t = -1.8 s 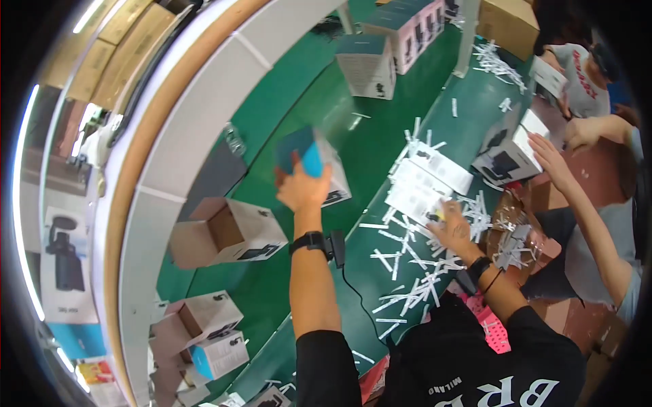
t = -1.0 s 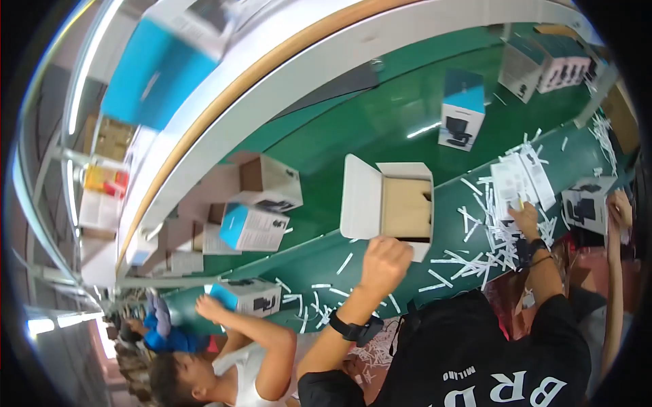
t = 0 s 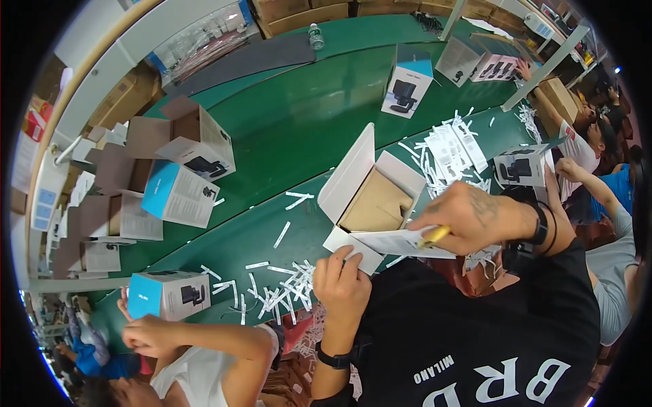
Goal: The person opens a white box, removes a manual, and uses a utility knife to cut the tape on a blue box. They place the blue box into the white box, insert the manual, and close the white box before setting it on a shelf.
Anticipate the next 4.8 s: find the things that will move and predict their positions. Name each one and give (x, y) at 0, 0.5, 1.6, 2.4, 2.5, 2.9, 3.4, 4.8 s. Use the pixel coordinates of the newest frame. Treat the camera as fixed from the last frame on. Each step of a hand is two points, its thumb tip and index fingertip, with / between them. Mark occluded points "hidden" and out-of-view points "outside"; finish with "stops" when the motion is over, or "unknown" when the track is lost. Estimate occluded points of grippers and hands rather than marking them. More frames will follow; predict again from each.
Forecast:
white webcam box with blue lid: (375, 206) (352, 233) (359, 232) (351, 240) (351, 242) (337, 251) (328, 252) (332, 236)
yellow utility knife: (434, 236) (403, 196) (401, 224) (437, 248) (407, 209) (423, 215) (311, 285) (313, 290)
left hand: (350, 270)/(358, 258) (319, 280)/(317, 264) (389, 264)/(362, 236) (389, 268)/(370, 255) (386, 270)/(367, 258) (375, 276)/(359, 265) (369, 288)/(365, 277) (372, 284)/(372, 272)
right hand: (430, 237)/(411, 232) (387, 208)/(383, 178) (407, 228)/(405, 223) (446, 268)/(450, 246) (414, 246)/(421, 226) (427, 238)/(425, 224) (317, 281)/(322, 273) (323, 301)/(321, 284)

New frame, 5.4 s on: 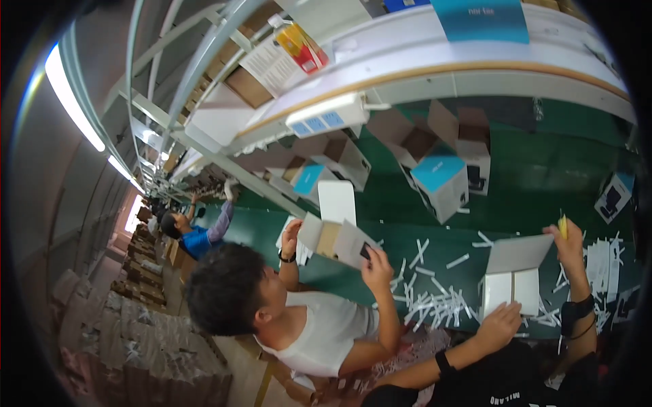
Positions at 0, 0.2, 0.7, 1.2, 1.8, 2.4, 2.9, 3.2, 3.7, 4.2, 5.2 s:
white webcam box with blue lid: (511, 285) (515, 291) (501, 291) (506, 291) (504, 289) (506, 284) (506, 289) (506, 286) (514, 289) (509, 274) (570, 183)
yellow utility knife: (563, 227) (562, 280) (538, 307) (534, 307) (571, 307) (538, 306) (536, 322) (532, 321) (524, 318) (556, 285) (530, 302)
left hand: (519, 324)/(520, 313) (529, 316)/(527, 309) (518, 309)/(523, 316) (520, 307)/(524, 306) (517, 309)/(520, 311) (494, 309)/(495, 282) (490, 316)/(509, 294) (492, 322)/(509, 298) (505, 308)/(520, 271) (498, 301)/(514, 260) (361, 95)/(358, 82)
right hand: (558, 241)/(563, 237) (551, 281)/(555, 275) (538, 313)/(533, 321) (531, 314)/(533, 319) (547, 325)/(554, 296) (526, 313)/(534, 294) (527, 325)/(534, 299) (528, 322)/(533, 297) (519, 320)/(525, 309) (542, 290)/(548, 283) (529, 307)/(527, 302)

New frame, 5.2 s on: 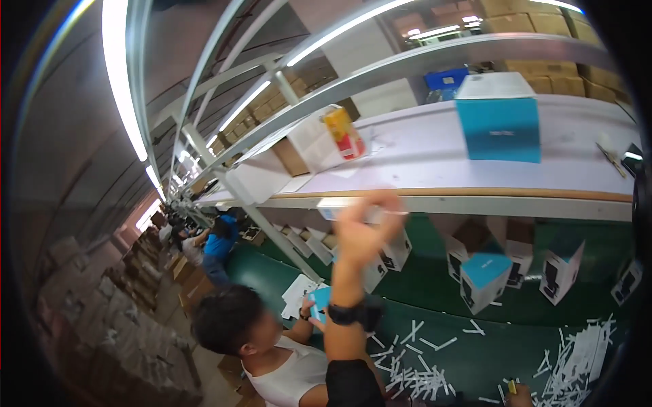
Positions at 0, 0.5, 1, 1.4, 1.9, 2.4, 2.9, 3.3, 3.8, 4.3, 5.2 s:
white webcam box with blue lid: (304, 149) (297, 156) (296, 167) (302, 194) (320, 344) (476, 368) (467, 361) (474, 356) (479, 356) (470, 355) (465, 345)
yellow utility knife: (512, 387) (504, 382) (492, 376) (440, 323) (432, 369) (493, 401) (573, 362) (591, 349) (480, 389) (484, 359) (444, 351)
white paper manual: hidden hidden hidden hidden hidden (587, 344) (587, 344) (578, 336) (467, 375) (467, 379) hidden
left hand: (384, 218)/(384, 206) (256, 189)/(248, 192) (254, 205)/(258, 203) (246, 259)/(250, 254) (293, 385)/(282, 366) (445, 355)/(436, 351) (450, 333)/(447, 313) (441, 375)/(433, 354) (440, 377)/(440, 365) (433, 378)/(435, 367) (422, 372)/(423, 357)
right hand: (510, 392)/(511, 387) (501, 377)/(501, 373) (485, 390)/(486, 387) (420, 335)/(420, 319) (405, 393)/(407, 339) (495, 401)/(497, 388) (560, 369)/(571, 368) (577, 356)/(585, 349) (484, 392)/(479, 376) (478, 376)/(482, 375) (442, 360)/(446, 346)

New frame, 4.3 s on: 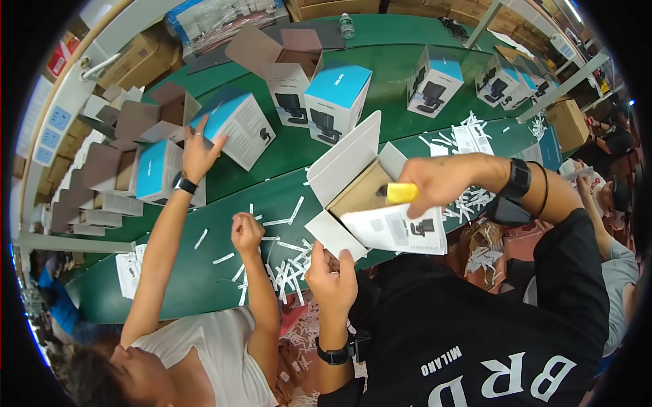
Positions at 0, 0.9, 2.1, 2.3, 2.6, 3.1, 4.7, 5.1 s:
white webcam box with blue lid: (362, 198) (348, 189) (357, 201) (355, 199) (357, 199) (334, 212) (327, 233) (323, 237)
yellow utility knife: (398, 192) (332, 213) (406, 192) (402, 192) (394, 189) (355, 205) (395, 236) (376, 246)
left hand: (343, 252)/(331, 238) (322, 256)/(307, 236) (393, 232)/(367, 202) (391, 233)/(368, 202) (392, 233)/(369, 200) (378, 242)/(361, 227) (329, 259)/(337, 240) (330, 259)/(330, 234)
right hand: (410, 217)/(410, 212) (340, 225)/(327, 204) (408, 195)/(408, 190) (403, 194)/(405, 197) (395, 202)/(398, 194) (371, 213)/(369, 196) (395, 244)/(389, 233) (375, 252)/(376, 263)

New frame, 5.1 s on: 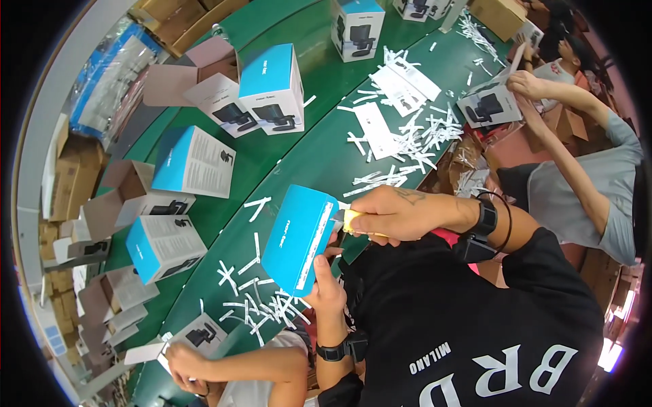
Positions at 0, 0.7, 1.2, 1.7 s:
white webcam box with blue lid: (301, 239) (291, 250) (284, 261) (285, 257)
yellow utility knife: (352, 221) (324, 270) (319, 225) (335, 245)
left hand: (317, 256)/(306, 233) (275, 294)/(251, 284) (308, 281)/(300, 261) (315, 282)/(285, 269)
right hand: (354, 227)/(362, 237) (340, 283)/(359, 266) (326, 255)/(294, 230) (334, 255)/(304, 239)

